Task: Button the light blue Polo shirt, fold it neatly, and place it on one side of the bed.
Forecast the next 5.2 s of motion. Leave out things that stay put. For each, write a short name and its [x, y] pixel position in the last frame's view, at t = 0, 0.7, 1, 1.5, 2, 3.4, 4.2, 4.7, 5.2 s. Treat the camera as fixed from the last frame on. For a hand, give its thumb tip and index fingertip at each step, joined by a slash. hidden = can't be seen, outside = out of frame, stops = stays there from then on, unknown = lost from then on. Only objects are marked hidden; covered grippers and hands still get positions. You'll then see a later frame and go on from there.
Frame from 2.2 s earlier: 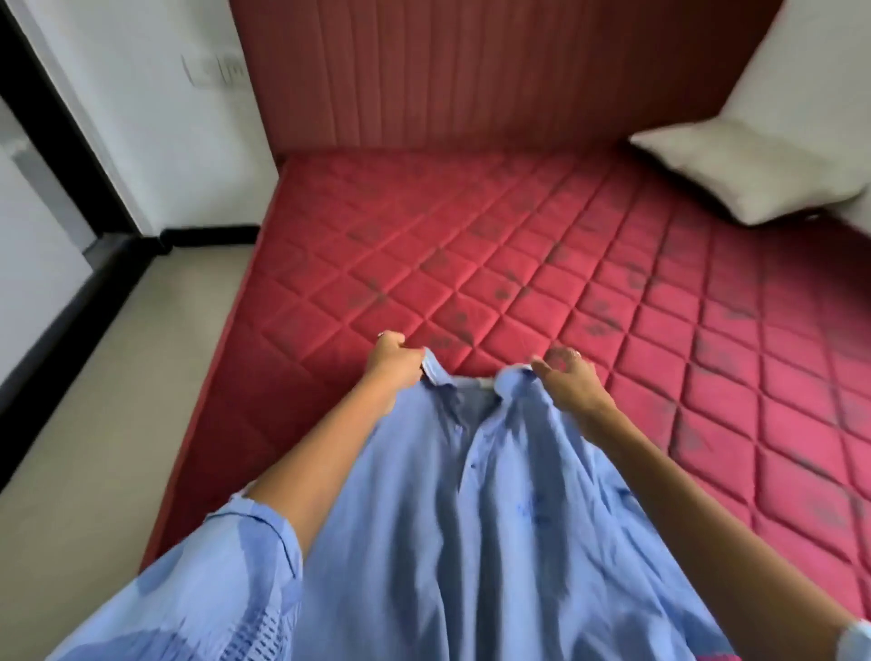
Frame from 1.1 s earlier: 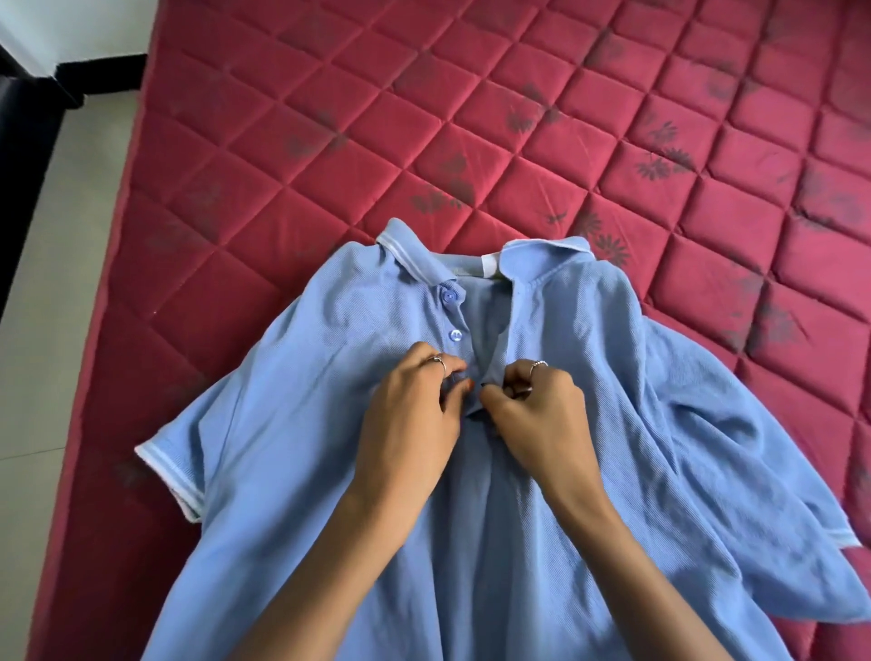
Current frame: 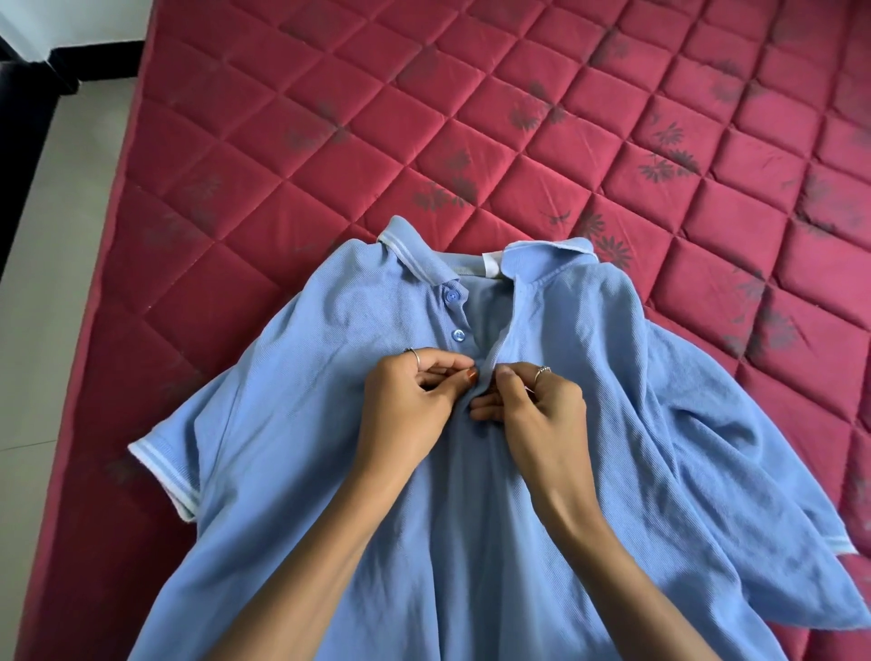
left hand: [470, 372]/[475, 363] [479, 363]/[473, 364] [465, 360]/[456, 357] [461, 359]/[444, 356] [469, 351]/[451, 393] [492, 369]/[501, 379] [484, 350]/[480, 340] [490, 351]/[503, 350] [485, 348]/[500, 345]
right hand: [505, 371]/[483, 393] [476, 381]/[476, 386] [468, 380]/[480, 390] [470, 377]/[478, 391] [469, 379]/[472, 386] [491, 340]/[514, 344] [514, 346]/[514, 361] [501, 351]/[512, 356] [507, 346]/[502, 356]

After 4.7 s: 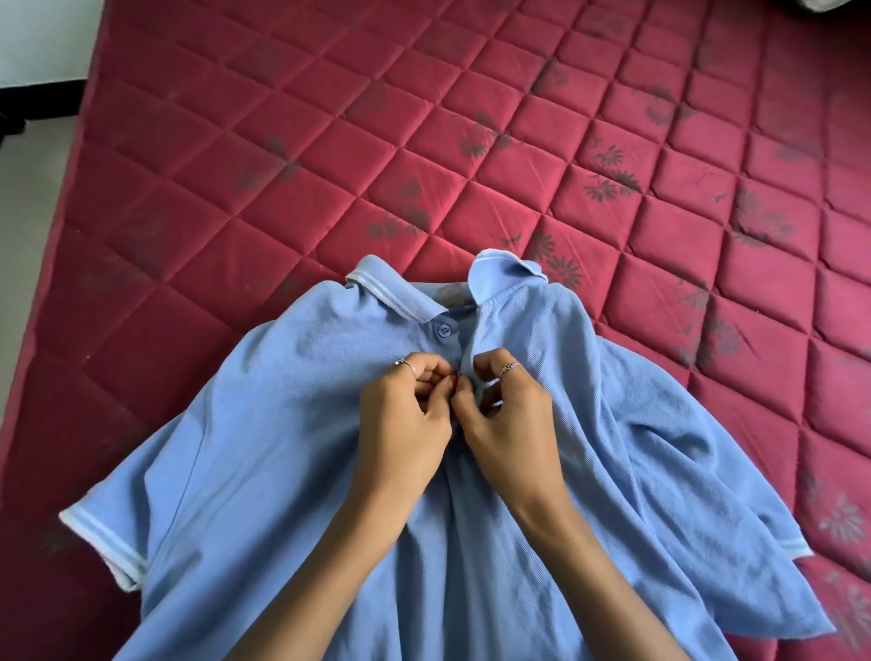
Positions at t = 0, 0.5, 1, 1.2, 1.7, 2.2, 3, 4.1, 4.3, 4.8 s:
light blue polo shirt: [449, 552] [450, 551] [451, 552] [452, 551] [452, 554] [453, 554] [458, 555] [461, 555] [459, 541] [466, 541]
left hand: [445, 379]/[456, 379] [441, 376]/[454, 373] [438, 370]/[446, 361] [438, 368]/[448, 360] [439, 368]/[437, 374] [435, 368]/[430, 371] [470, 392]/[469, 367] [465, 381]/[470, 357] [468, 366]/[467, 338] [447, 389]/[458, 387]
right hand: [456, 379]/[466, 383] [462, 373]/[457, 385] [467, 373]/[455, 385] [456, 379]/[460, 390] [447, 390]/[457, 403] [453, 377]/[460, 388] [480, 363]/[487, 358] [492, 374]/[483, 369] [485, 366]/[473, 363] [471, 363]/[470, 378]

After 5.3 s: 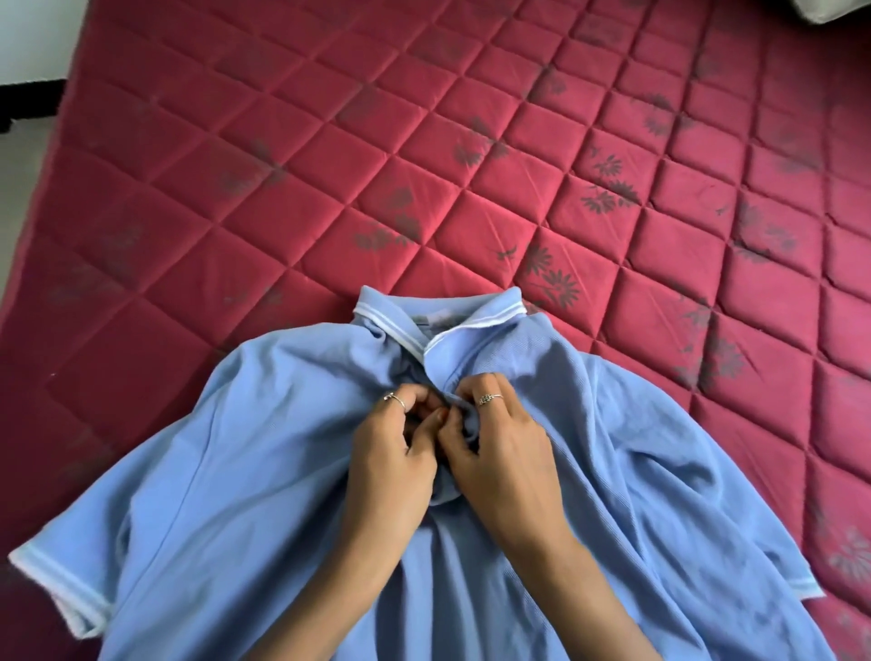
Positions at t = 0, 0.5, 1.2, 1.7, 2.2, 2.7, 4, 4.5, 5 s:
left hand: [434, 414]/[447, 413] [433, 398]/[447, 397] [435, 394]/[445, 379] [434, 388]/[445, 371] [449, 389]/[461, 379] [438, 389]/[451, 381] [438, 383]/[413, 388] [441, 379]/[411, 400] [435, 377]/[416, 401]
right hand: [443, 414]/[455, 406] [455, 404]/[452, 403] [458, 399]/[454, 398] [455, 402]/[455, 410] [462, 400]/[472, 419] [468, 391]/[459, 393] [444, 404]/[450, 404] [462, 398]/[458, 402] [460, 397]/[453, 397]

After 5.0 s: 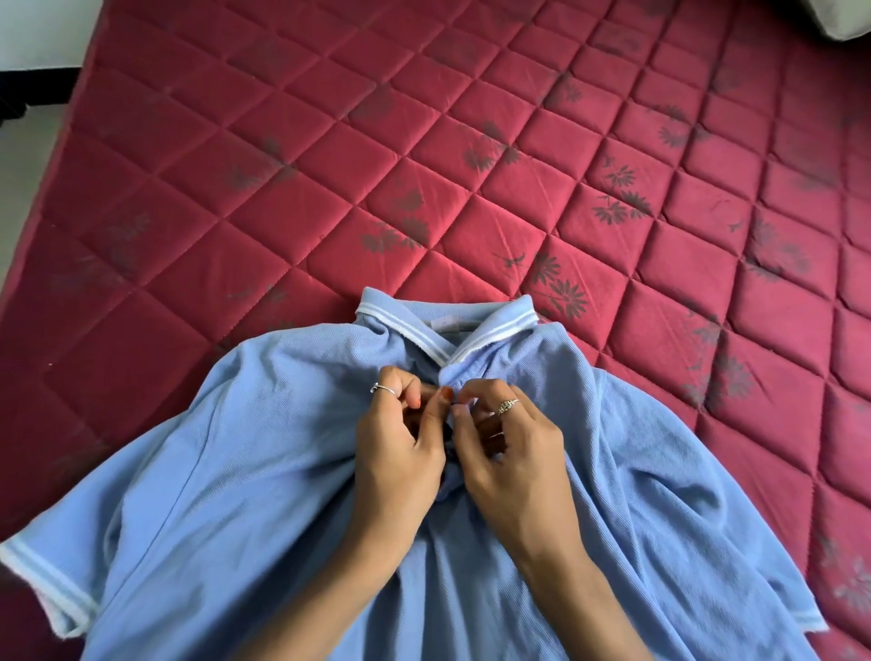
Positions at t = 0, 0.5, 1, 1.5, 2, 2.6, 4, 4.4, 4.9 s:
light blue polo shirt: [453, 586] [453, 588] [457, 584] [452, 584] [455, 586] [437, 614] hidden hidden hidden
left hand: [437, 385]/[416, 409] [433, 392]/[414, 409] [458, 388]/[439, 407] [460, 404]/[452, 398] [458, 402]/[458, 396] [442, 399]/[448, 388] unknown
right hand: [460, 408]/[454, 408] [456, 408]/[444, 404] [466, 406]/[468, 412] [463, 403]/[467, 405] [479, 398]/[480, 399] [493, 394]/[492, 398] unknown

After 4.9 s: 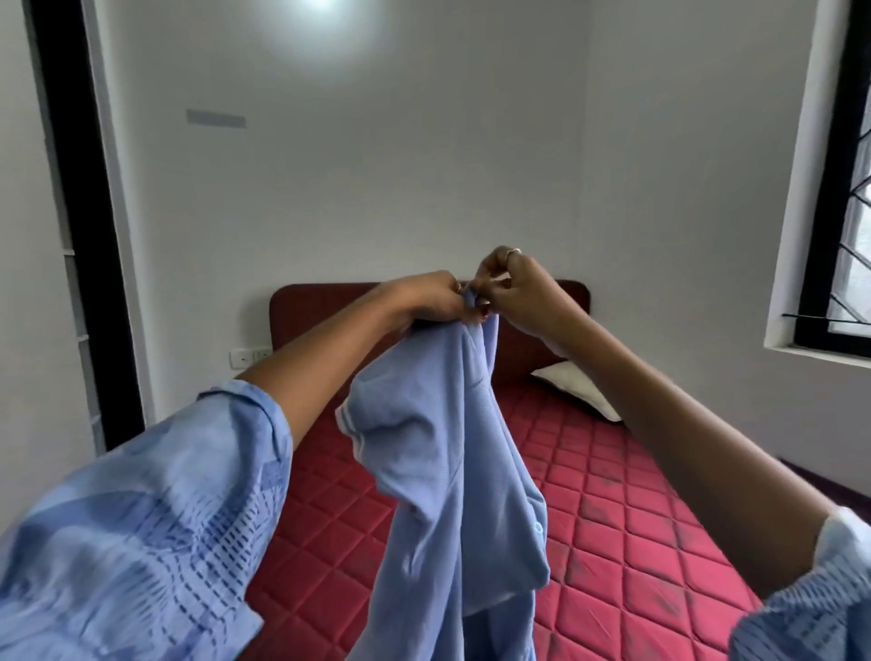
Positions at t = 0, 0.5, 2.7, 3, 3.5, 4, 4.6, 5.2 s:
light blue polo shirt: [449, 511] [450, 532] [440, 532] [447, 593] [440, 581] [437, 593] [407, 584] [375, 593]
left hand: [486, 311]/[470, 322] [431, 303]/[443, 308] [355, 424]/[345, 423] [351, 607]/[314, 622] [325, 597]/[317, 614] outside [329, 639]/[327, 641] [337, 642]/[319, 645]
right hand: [476, 283]/[480, 279] [418, 369]/[460, 323] [550, 432]/[553, 425] [577, 636]/[591, 619] [617, 637]/[616, 642] outside [370, 569]/[387, 569] [311, 546]/[312, 531]

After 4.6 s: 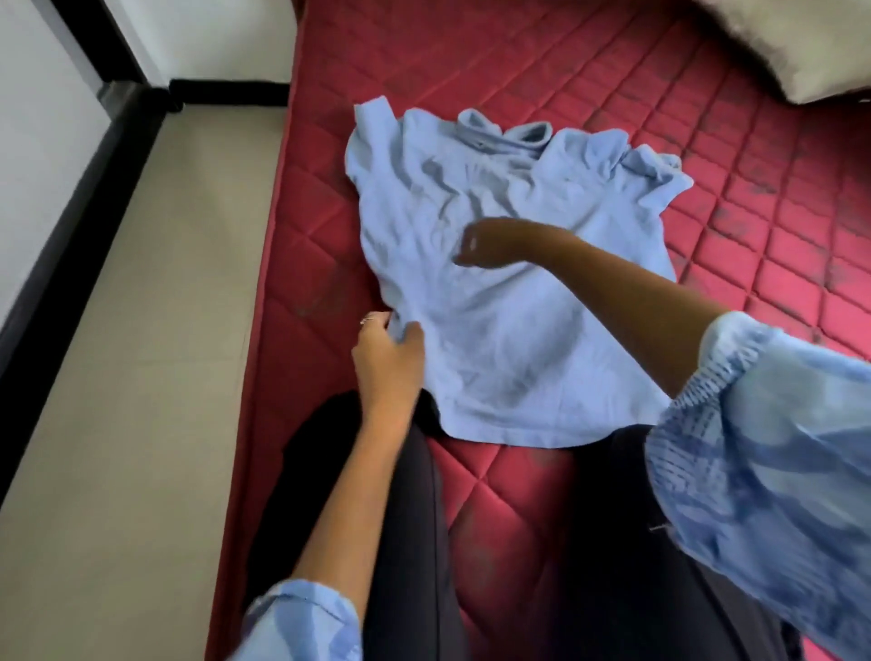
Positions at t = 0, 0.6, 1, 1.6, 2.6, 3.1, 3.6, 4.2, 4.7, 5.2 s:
light blue polo shirt: [514, 284] [456, 277] [462, 256] [548, 280] [566, 284] [565, 293] [593, 291] [586, 337] [594, 325] [591, 299]
left hand: [409, 325]/[404, 324] [418, 330]/[399, 333] [447, 331]/[446, 316] [544, 422]/[548, 406] [568, 410]/[560, 396] [467, 371]/[432, 371] [457, 335]/[442, 358] [487, 347]/[459, 361] [710, 358]/[675, 381] [665, 347]/[642, 354]
right hand: [454, 250]/[471, 252] [363, 202]/[362, 183] [379, 147]/[375, 140] [514, 226]/[536, 211] [588, 191]/[599, 184] [668, 400]/[710, 415] [740, 385]/[752, 391] [708, 416]/[733, 427] [678, 384]/[662, 391] [679, 272]/[653, 295]

